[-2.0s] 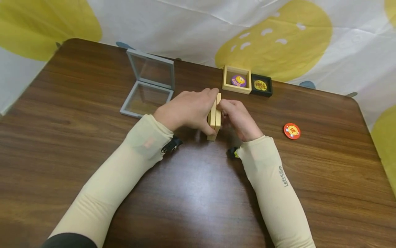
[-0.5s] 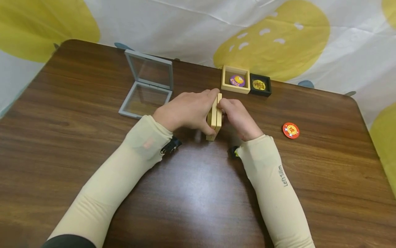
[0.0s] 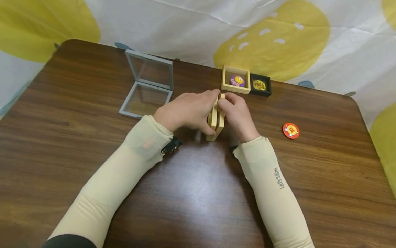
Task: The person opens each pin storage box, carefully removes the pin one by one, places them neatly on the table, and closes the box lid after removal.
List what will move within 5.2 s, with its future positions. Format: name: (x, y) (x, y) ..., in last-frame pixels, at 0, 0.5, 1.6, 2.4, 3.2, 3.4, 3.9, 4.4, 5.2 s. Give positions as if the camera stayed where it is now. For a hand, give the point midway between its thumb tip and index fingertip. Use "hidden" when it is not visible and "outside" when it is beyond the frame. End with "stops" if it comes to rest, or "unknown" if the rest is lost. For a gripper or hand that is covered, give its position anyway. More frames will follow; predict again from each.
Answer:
left hand: (212, 119) (212, 119) (211, 117) (208, 116) stops
right hand: (214, 103) (213, 103) (217, 105) (224, 103) (232, 116) (231, 117) stops

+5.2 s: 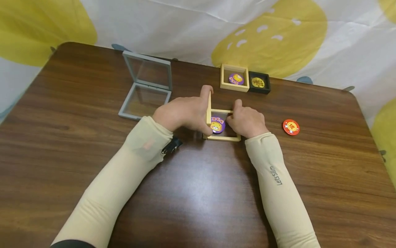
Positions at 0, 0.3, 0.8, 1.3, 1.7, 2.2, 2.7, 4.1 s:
right hand: (228, 116) (228, 115) (227, 114) (227, 113) (215, 117) (214, 119) (214, 118) (213, 123)

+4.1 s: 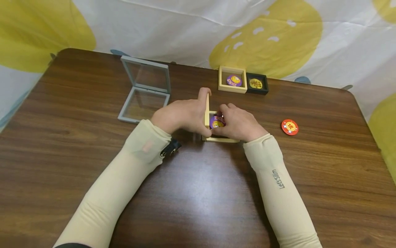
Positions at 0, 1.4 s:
round purple cartoon pin: (217, 123) (249, 111)
right hand: (212, 125) (241, 113)

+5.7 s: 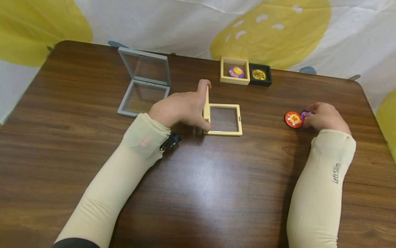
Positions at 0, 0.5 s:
right hand: (294, 118) (253, 106)

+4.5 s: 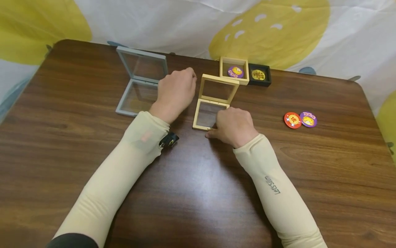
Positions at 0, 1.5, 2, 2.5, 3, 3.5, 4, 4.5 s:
cream hinged display box: (214, 102) (184, 92) (179, 87) stops
large gray hinged display box: (144, 81) (144, 81) (138, 81) stops
left hand: (192, 87) (188, 114) (182, 109) (181, 109) (182, 109) (200, 127) (206, 130) (207, 129)
right hand: (210, 135) (205, 123) (205, 121) (205, 121) (205, 122) (207, 124) (214, 117) (219, 110)

